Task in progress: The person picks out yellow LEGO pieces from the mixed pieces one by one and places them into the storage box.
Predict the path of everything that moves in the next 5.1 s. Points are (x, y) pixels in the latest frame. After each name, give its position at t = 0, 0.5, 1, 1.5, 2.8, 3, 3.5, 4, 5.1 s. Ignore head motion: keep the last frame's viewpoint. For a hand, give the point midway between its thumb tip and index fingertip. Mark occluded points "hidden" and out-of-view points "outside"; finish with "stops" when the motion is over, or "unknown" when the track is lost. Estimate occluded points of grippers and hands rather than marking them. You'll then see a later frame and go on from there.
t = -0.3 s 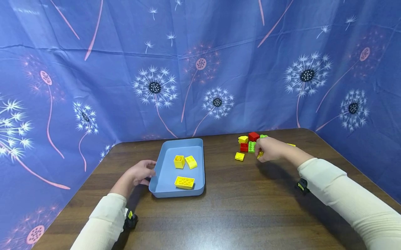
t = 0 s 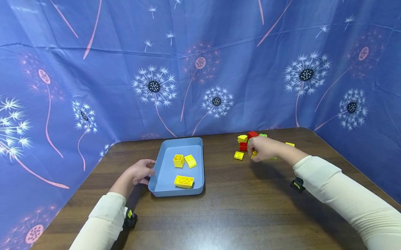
small yellow LEGO piece: (254, 154) (241, 153) (227, 152) (215, 147) hidden hidden (199, 160) stops
right hand: (258, 158) (246, 158) (232, 156) (219, 150) (198, 154) (198, 155) (198, 155) (206, 150) (236, 153)

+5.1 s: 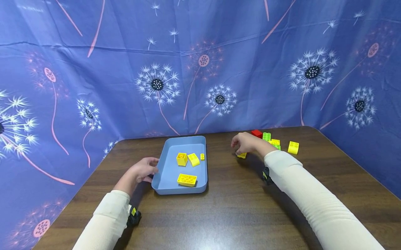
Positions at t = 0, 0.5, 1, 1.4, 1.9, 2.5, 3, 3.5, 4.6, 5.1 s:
flat square yellow LEGO piece: (242, 155) (241, 154) (243, 157) (243, 157) (243, 154) (235, 148) (231, 147) (224, 147) (202, 148) (194, 152)
right hand: (239, 152) (244, 159) (246, 161) (246, 161) (247, 158) (240, 153) (235, 152) (228, 152) (206, 155) (197, 159)

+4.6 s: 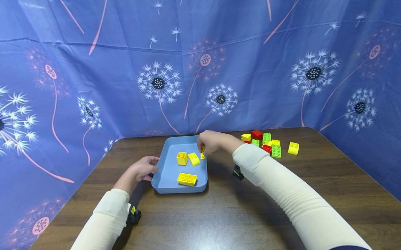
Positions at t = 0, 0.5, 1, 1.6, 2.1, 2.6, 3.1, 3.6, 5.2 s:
flat square yellow LEGO piece: (203, 148) (195, 151) (183, 156) (178, 167) (179, 172) stops
right hand: (207, 155) (198, 158) (186, 163) (177, 172) (179, 175) (199, 156) (245, 138) (263, 137) unknown

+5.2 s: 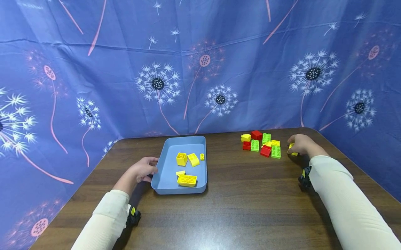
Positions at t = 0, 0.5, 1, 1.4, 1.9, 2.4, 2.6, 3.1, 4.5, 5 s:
curved yellow LEGO brick: hidden (293, 149) (294, 148) (291, 145) (279, 141) (267, 140) (261, 142) (242, 143) (210, 148) (200, 151)

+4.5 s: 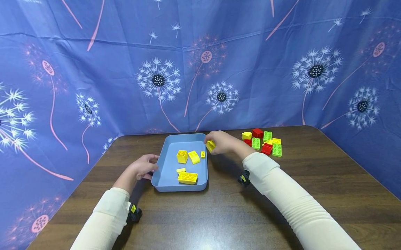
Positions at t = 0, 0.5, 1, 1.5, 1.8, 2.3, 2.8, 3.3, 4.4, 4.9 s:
curved yellow LEGO brick: (211, 146) (200, 149) (194, 160) (193, 168) stops
chunky yellow LEGO brick: (247, 135) (247, 135) (247, 135) (247, 135) (247, 135) (247, 135) (247, 135) hidden hidden (238, 140)
right hand: (211, 149) (201, 153) (195, 164) (195, 170) (197, 166) (204, 158) (221, 148) (241, 140) (245, 137) (242, 141)

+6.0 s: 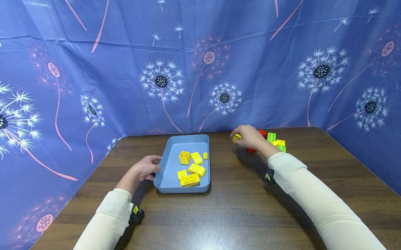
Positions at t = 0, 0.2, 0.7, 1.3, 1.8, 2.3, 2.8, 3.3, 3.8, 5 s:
chunky yellow LEGO brick: (237, 138) (236, 139) (232, 143) (222, 144) (213, 141) (203, 136) (194, 136) (194, 137) (195, 142) (199, 146)
right hand: (238, 140) (237, 141) (232, 145) (222, 147) (213, 143) (202, 138) (194, 137) (194, 137) (196, 140) (199, 139)

